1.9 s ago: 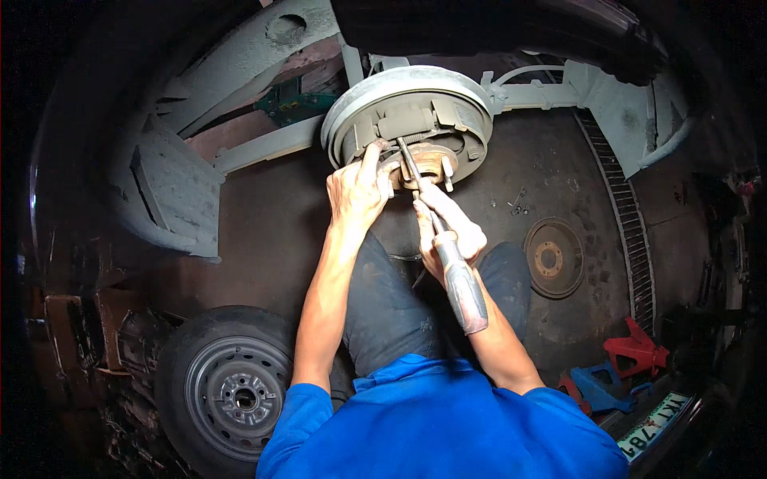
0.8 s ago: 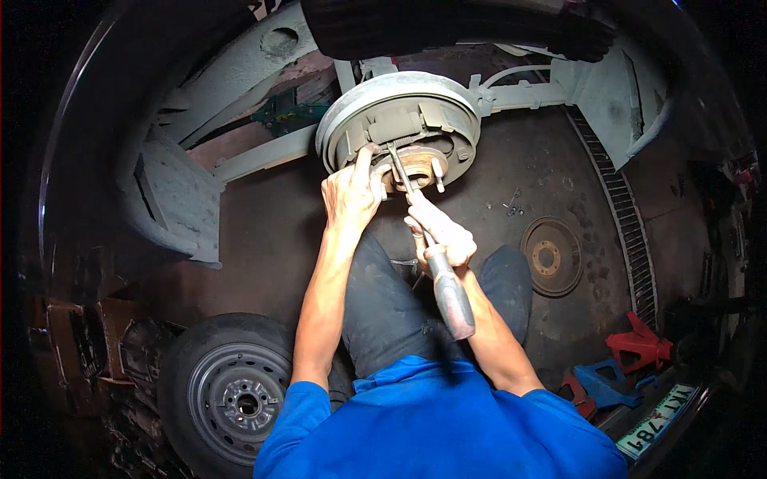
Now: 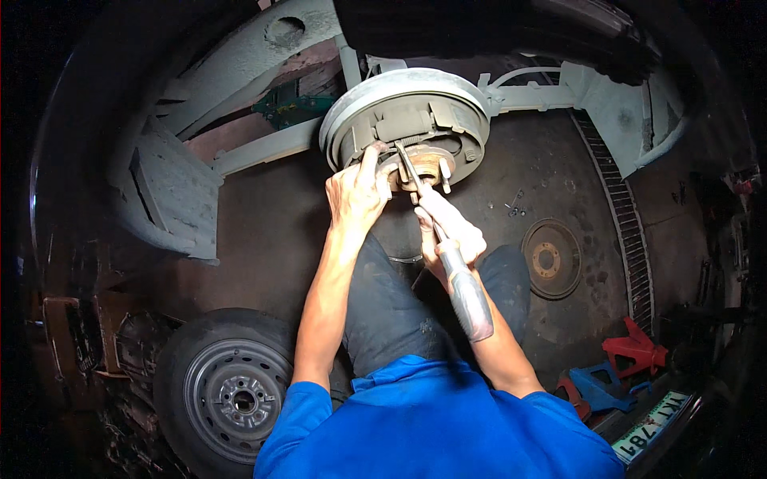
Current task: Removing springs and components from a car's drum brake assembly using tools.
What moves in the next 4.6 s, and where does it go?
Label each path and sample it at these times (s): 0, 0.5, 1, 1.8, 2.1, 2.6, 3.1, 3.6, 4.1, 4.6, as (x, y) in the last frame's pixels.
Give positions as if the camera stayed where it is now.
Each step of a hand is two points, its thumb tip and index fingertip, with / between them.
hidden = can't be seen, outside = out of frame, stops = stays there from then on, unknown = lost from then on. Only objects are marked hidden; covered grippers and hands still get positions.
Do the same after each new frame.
long flathead screwdriver: (443, 239) (424, 239) (425, 241) (450, 248) (473, 258) stops
silver locking pliers: hidden hidden hidden (422, 263) (421, 265) (429, 254) (454, 262) (462, 262) (471, 234) (478, 226)
left hand: (387, 165)/(382, 149) (386, 164)/(381, 145) (384, 165)/(378, 147) (406, 240)/(395, 239) (427, 283)/(408, 257) (427, 270)/(420, 256) (469, 266)/(463, 257) (483, 270)/(467, 252) (490, 248)/(471, 217) (499, 239)/(479, 209)
right hand: (419, 218)/(430, 231) (406, 224)/(408, 201) (411, 216)/(413, 201) (452, 254)/(448, 240) (469, 262)/(466, 261) (454, 275)/(461, 273) (481, 309)/(478, 313) (503, 309)/(478, 321) (506, 299)/(497, 296) (506, 294)/(507, 284)

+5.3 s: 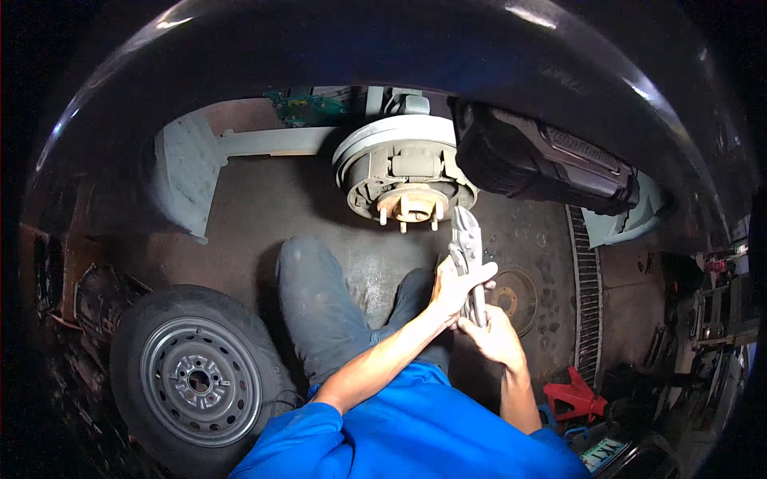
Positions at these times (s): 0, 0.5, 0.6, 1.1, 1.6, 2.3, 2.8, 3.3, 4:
silver locking pliers: (470, 265) (473, 244) (473, 245) (476, 240) (472, 236) (466, 249) (456, 224) (440, 225) (421, 216)
left hand: (489, 268)/(479, 255) (496, 259)/(477, 242) (493, 254)/(482, 245) (496, 244)/(481, 237) (494, 239)/(486, 237) (485, 246)/(479, 244) (468, 238)/(456, 244) (449, 242)/(447, 245) (407, 239)/(409, 232)
right hand: (462, 321)/(461, 321) (487, 306)/(478, 274) (484, 308)/(476, 268) (491, 298)/(477, 272) (490, 283)/(490, 263) (459, 280)/(465, 264) (455, 261)/(450, 273) (418, 268)/(420, 264) (366, 241)/(377, 241)

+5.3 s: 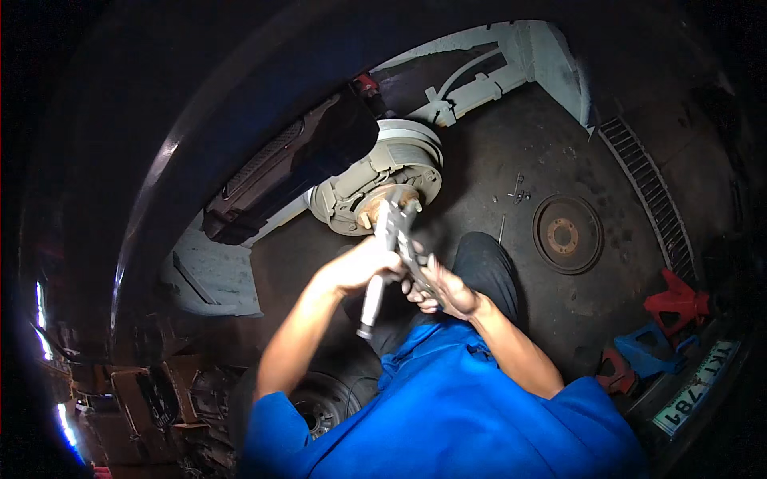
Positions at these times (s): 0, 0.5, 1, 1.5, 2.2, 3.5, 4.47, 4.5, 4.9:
silver locking pliers: (391, 249) (525, 249) (536, 264) (519, 237) (500, 249) (454, 195) (452, 186) (451, 187) (438, 197)
left hand: (408, 262)/(419, 255) (397, 179)/(383, 177) (384, 185)/(381, 180) (462, 258)/(455, 257) (488, 267)/(480, 250) (445, 175)/(472, 178) (467, 179)/(477, 174) (465, 178)/(475, 174) (460, 196)/(463, 205)
right hand: (431, 251)/(410, 291) (530, 246)/(523, 266) (534, 258)/(540, 277) (512, 248)/(527, 247) (501, 274)/(522, 259) (477, 214)/(472, 196) (476, 218)/(481, 195) (477, 220)/(480, 197) (458, 232)/(464, 232)

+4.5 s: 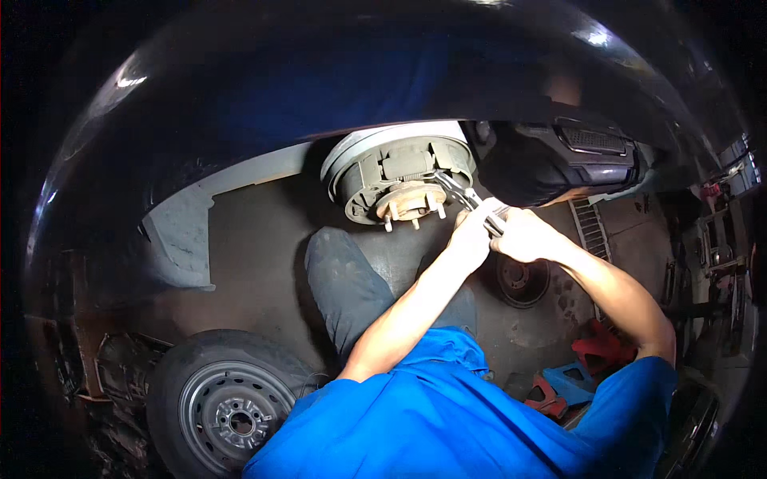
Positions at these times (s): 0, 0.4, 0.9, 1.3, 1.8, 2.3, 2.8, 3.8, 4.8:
silver locking pliers: (473, 205) (460, 210) (483, 221) (472, 211) (466, 205) (468, 250) (448, 268) (420, 276) (398, 276)
left hand: (490, 202)/(497, 201) (484, 216)/(483, 225) (491, 214)/(483, 223) (497, 218)/(483, 231) (487, 211)/(470, 216) (472, 274)/(455, 272) (465, 266)/(443, 257) (425, 260)/(413, 245) (409, 263)/(388, 253)
right hand: (495, 242)/(495, 222) (472, 248)/(471, 250) (509, 233)/(495, 237) (495, 222)/(485, 227) (492, 203)/(487, 225) (482, 278)/(484, 278) (471, 306)/(464, 301) (437, 311)/(437, 316) (424, 315)/(433, 297)

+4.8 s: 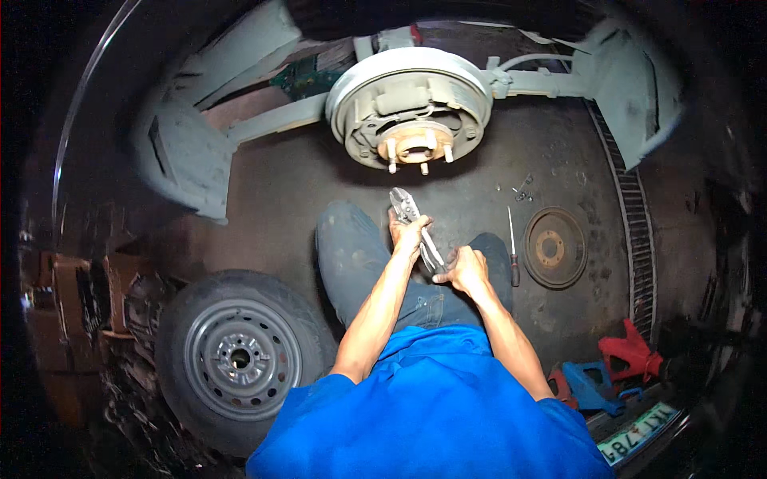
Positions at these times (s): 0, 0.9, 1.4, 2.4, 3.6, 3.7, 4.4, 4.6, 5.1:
silver locking pliers: (416, 230) (458, 218) (475, 207) (492, 182) stops
left hand: (428, 217)/(408, 205) (471, 219)/(450, 190) (491, 212)/(468, 176) (507, 187)/(492, 154) (501, 186)/(488, 146) stops
right hand: (437, 274)/(452, 257) (457, 281)/(467, 267) (463, 274)/(477, 266) (486, 236)/(493, 230) (491, 259)/(494, 261) (494, 260)/(504, 261) (492, 254)/(487, 258) (493, 257)/(497, 257) (486, 259)/(500, 261)

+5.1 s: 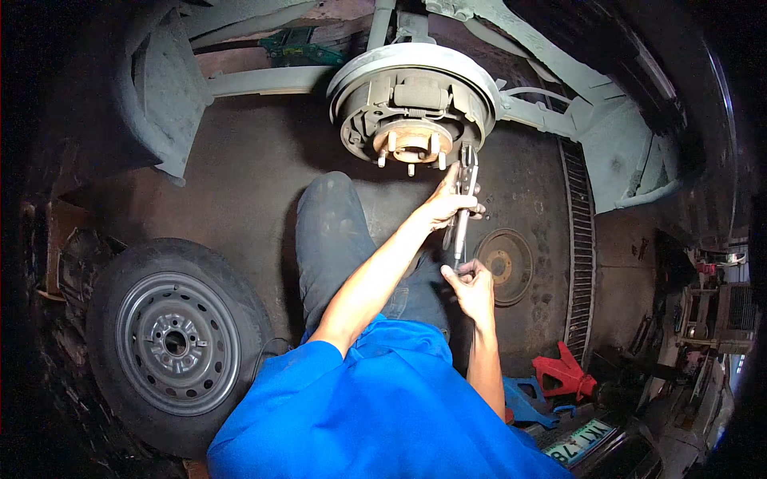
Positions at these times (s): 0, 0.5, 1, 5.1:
silver locking pliers: (464, 201) (464, 198) (462, 200) (436, 199)
left hand: (474, 203)/(470, 163) (474, 202)/(469, 162) (478, 197)/(468, 168) (460, 76)/(455, 81)
right hand: (448, 270)/(460, 274) (440, 247)/(444, 234) (454, 236)/(466, 221) (424, 230)/(438, 214)

